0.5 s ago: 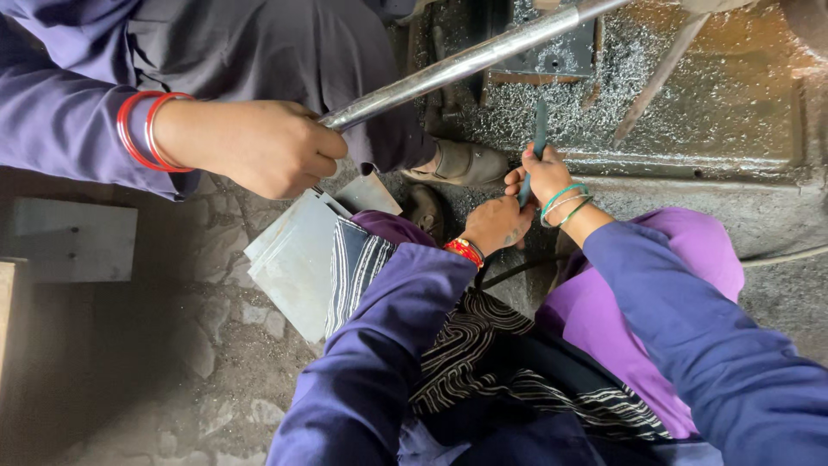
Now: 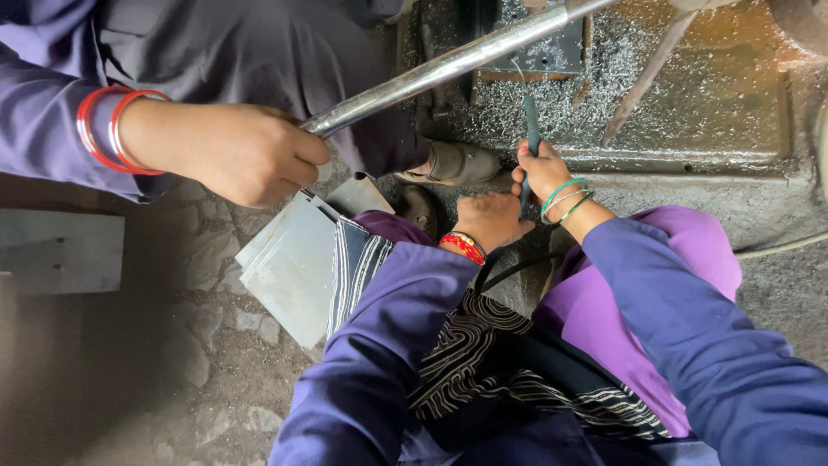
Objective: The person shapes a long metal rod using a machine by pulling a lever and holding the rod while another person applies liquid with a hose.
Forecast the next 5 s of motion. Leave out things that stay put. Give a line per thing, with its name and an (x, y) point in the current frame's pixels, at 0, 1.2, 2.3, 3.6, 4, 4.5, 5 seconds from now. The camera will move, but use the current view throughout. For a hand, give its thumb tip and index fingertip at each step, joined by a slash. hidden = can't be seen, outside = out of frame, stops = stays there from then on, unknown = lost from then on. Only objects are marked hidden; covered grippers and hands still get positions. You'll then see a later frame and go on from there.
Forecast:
dark green rubber hose: (530, 162) (523, 196) (521, 202) (525, 214) (529, 218) (529, 223) (530, 225)
long shiny metal lever rod: (455, 63) (455, 63) (455, 63) (478, 69) stops
left hand: (532, 224)/(510, 204) (483, 181)/(457, 168) (489, 186)/(466, 167) (466, 78)/(451, 45) (453, 75)/(456, 45) (482, 76)/(463, 46) (482, 77)/(464, 48)
right hand: (520, 148)/(519, 150) (508, 165)/(516, 156) (505, 170)/(517, 157) (509, 180)/(522, 168) (511, 184)/(524, 173) stops

